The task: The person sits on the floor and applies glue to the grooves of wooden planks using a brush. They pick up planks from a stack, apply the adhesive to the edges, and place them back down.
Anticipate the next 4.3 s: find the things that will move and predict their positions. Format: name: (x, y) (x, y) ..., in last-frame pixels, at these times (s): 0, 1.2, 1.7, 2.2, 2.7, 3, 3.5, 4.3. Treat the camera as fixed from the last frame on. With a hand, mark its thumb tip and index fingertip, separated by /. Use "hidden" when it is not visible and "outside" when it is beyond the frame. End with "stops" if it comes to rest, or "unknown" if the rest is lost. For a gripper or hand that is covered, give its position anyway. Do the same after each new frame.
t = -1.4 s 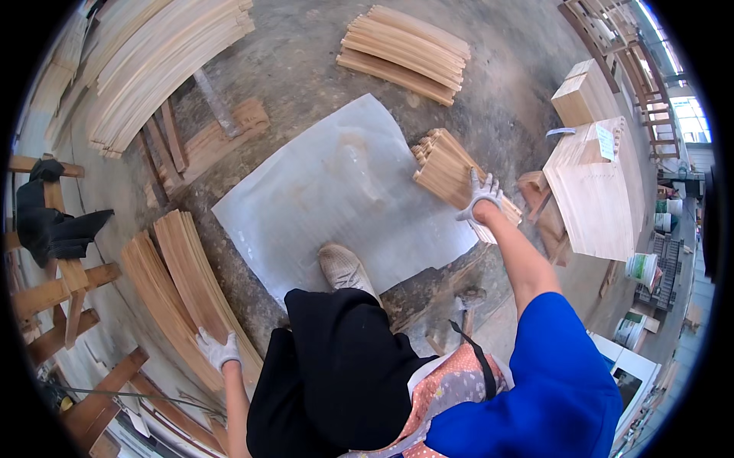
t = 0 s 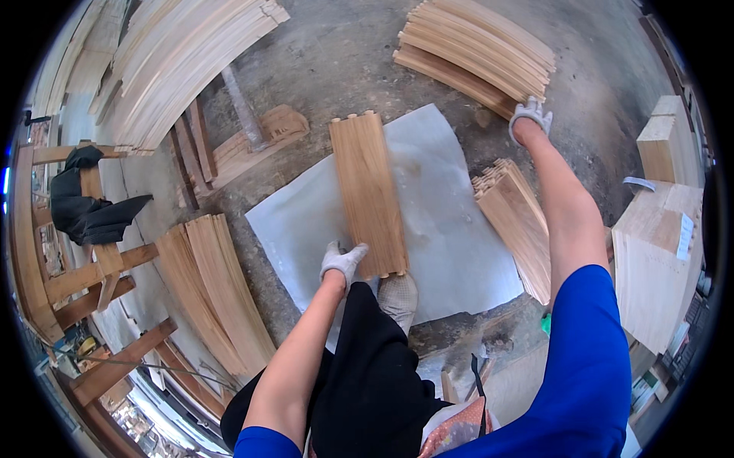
pair of wooden planks with dovetail ends: (368, 195) (363, 247) (368, 254) (354, 231) (473, 350) (541, 363) (534, 357) (530, 337)
red-handled glue brush: hidden (562, 351) (562, 351) (562, 351) (562, 351) (564, 346) (556, 344) (590, 394)
left hand: (365, 246)/(339, 242) (308, 277)/(306, 258) (318, 278)/(315, 257) (317, 270)/(305, 255) (464, 414)/(464, 316) (555, 371)/(553, 336) (543, 365)/(538, 333) (534, 338)/(532, 316)
right hand: (514, 113)/(523, 102) (434, 249)/(453, 200) (419, 259)/(430, 216) (459, 325)/(464, 302) (556, 331)/(545, 329) (560, 324)/(556, 322) (552, 327)/(550, 322) (587, 394)/(588, 387)

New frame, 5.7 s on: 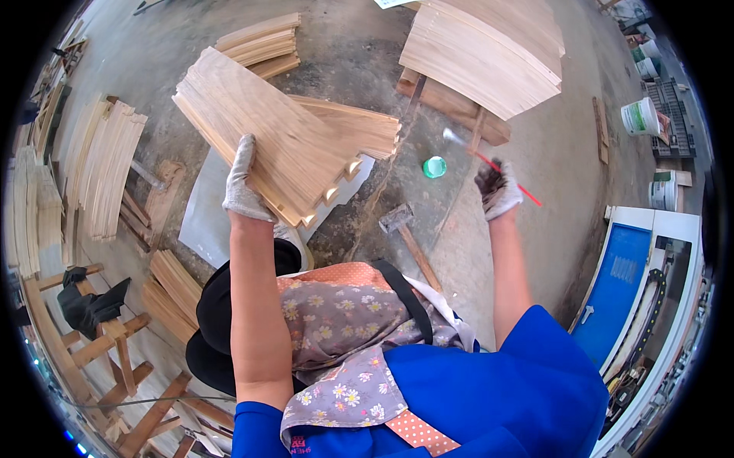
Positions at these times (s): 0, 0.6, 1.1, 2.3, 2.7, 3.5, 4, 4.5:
pair of wooden planks with dovetail ends: (271, 135) (289, 94) (307, 103) (320, 158) (319, 153) (321, 130) (320, 146) (328, 161)
red-handled glue brush: (493, 167) (465, 185) hidden (456, 200) stops
left hand: (249, 139)/(263, 134) (301, 118)/(306, 115) (281, 125)/(317, 114) (313, 154)/(319, 148) (296, 158)/(302, 136) (312, 153)/(302, 136) (295, 146)/(297, 133) (306, 146)/(309, 143)
right hand: (508, 164)/(495, 161) (436, 164)/(428, 172) (366, 106)/(366, 86) (327, 115)/(300, 100) (375, 63)/(380, 49) (361, 89)/(363, 80) (350, 91)/(351, 88) (346, 103)/(342, 108)

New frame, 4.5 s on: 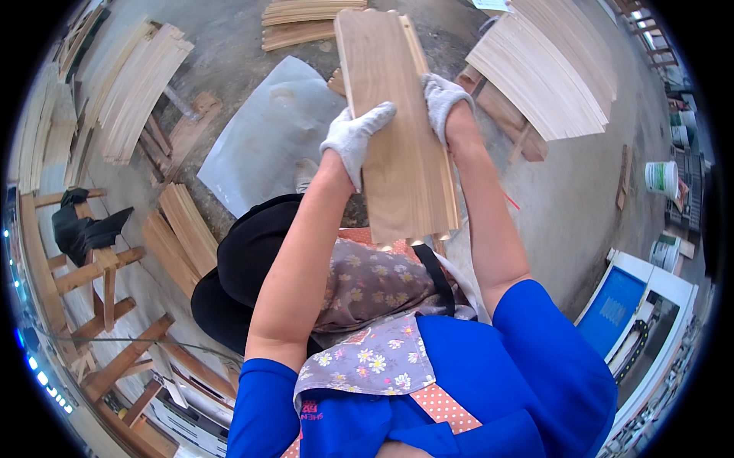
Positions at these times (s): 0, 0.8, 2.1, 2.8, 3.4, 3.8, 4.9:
pair of wooden planks with dovetail ends: (397, 128) (386, 140) (391, 144) (394, 145) (396, 147) (393, 145) (363, 129)
left hand: (392, 107)/(386, 107) (366, 108)/(370, 112) (372, 109)/(379, 115) (376, 115)/(377, 121) (377, 110)/(378, 117) (375, 110)/(377, 116) (336, 97)/(339, 99)
right hand: (425, 80)/(417, 84) (401, 92)/(410, 76) (416, 106)/(428, 86) (416, 108)/(425, 91) (416, 104)/(421, 91) (414, 103)/(418, 87) (450, 158)/(437, 169)

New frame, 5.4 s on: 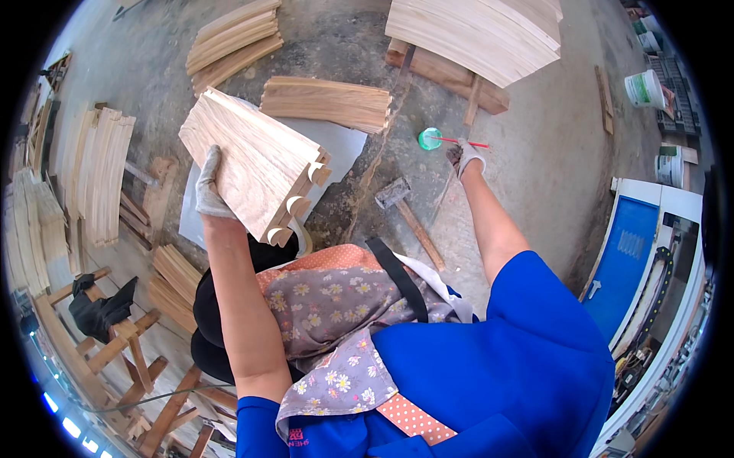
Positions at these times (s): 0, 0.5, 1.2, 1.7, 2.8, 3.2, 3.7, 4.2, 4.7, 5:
pair of wooden planks with dovetail ends: (255, 163) (255, 163) (256, 162) (258, 155) (246, 144) (243, 144) stops
red-handled glue brush: (459, 142) (451, 142) (460, 159) (469, 159) (366, 145) (375, 143) (356, 166) (360, 164) (335, 177) (361, 164)
left hand: (218, 149)/(231, 141) (219, 150)/(234, 142) (218, 148)/(234, 141) (220, 152)/(239, 140) (207, 152)/(222, 134) (204, 153)/(219, 133) stops
right hand: (461, 137)/(458, 141) (446, 135)/(446, 136) (465, 157)/(459, 152) (481, 164)/(477, 160) (438, 170)/(411, 149) (448, 166)/(421, 146) (423, 182)/(398, 168) (428, 187)/(401, 169) (403, 195)/(378, 181) (441, 159)/(400, 152)

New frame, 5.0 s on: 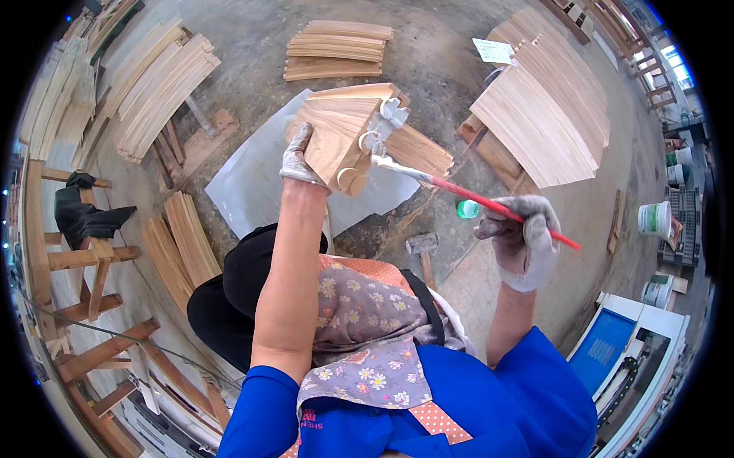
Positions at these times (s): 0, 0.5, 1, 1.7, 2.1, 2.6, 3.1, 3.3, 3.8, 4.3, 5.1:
pair of wooden planks with dovetail ends: (346, 136) (347, 137) (344, 130) (345, 129) (348, 128) (347, 133) (341, 131) (334, 134) (329, 140) (337, 138) (344, 133)
red-handled glue brush: (478, 199) (473, 179) (484, 188) (455, 207) (458, 205) (467, 197) (501, 189) (501, 212) (484, 223) (490, 230) (461, 200)
right hand: (534, 214)/(511, 201) (527, 186)/(505, 178) (539, 220)/(517, 202) (493, 226)/(478, 213) (496, 223)/(480, 210) (515, 201)/(492, 196) (523, 191)/(505, 189) (508, 207)/(500, 207) (483, 215)/(479, 217) (500, 232)/(495, 229) (497, 213)/(482, 201)

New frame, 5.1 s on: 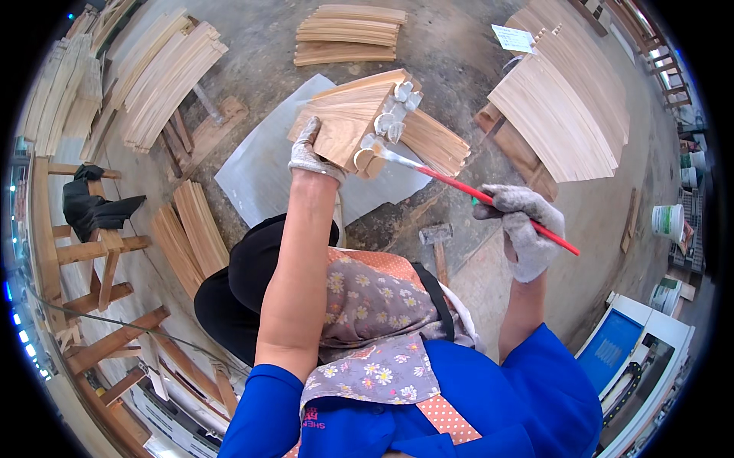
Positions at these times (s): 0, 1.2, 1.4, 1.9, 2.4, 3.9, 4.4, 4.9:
pair of wooden planks with dovetail ends: (356, 120) (352, 114) (350, 113) (354, 116) (346, 117) (366, 118) (357, 126) (343, 132)
red-handled glue brush: (478, 197) (476, 200) (493, 198) (488, 195) (488, 190) (437, 117) (439, 144) (526, 175)
left hand: (315, 119)/(327, 110) (311, 117)/(324, 108) (309, 116)/(323, 108) (310, 115)/(324, 109) (309, 113)/(325, 103) (342, 93)/(350, 92) (322, 103)/(343, 98) (310, 103)/(322, 101)
right hand: (515, 213)/(500, 199) (517, 220)/(504, 213) (528, 219)/(517, 212) (519, 211)/(506, 200) (528, 209)/(516, 196) (399, 110)/(404, 109) (410, 145)/(404, 107) (535, 170)/(518, 166)

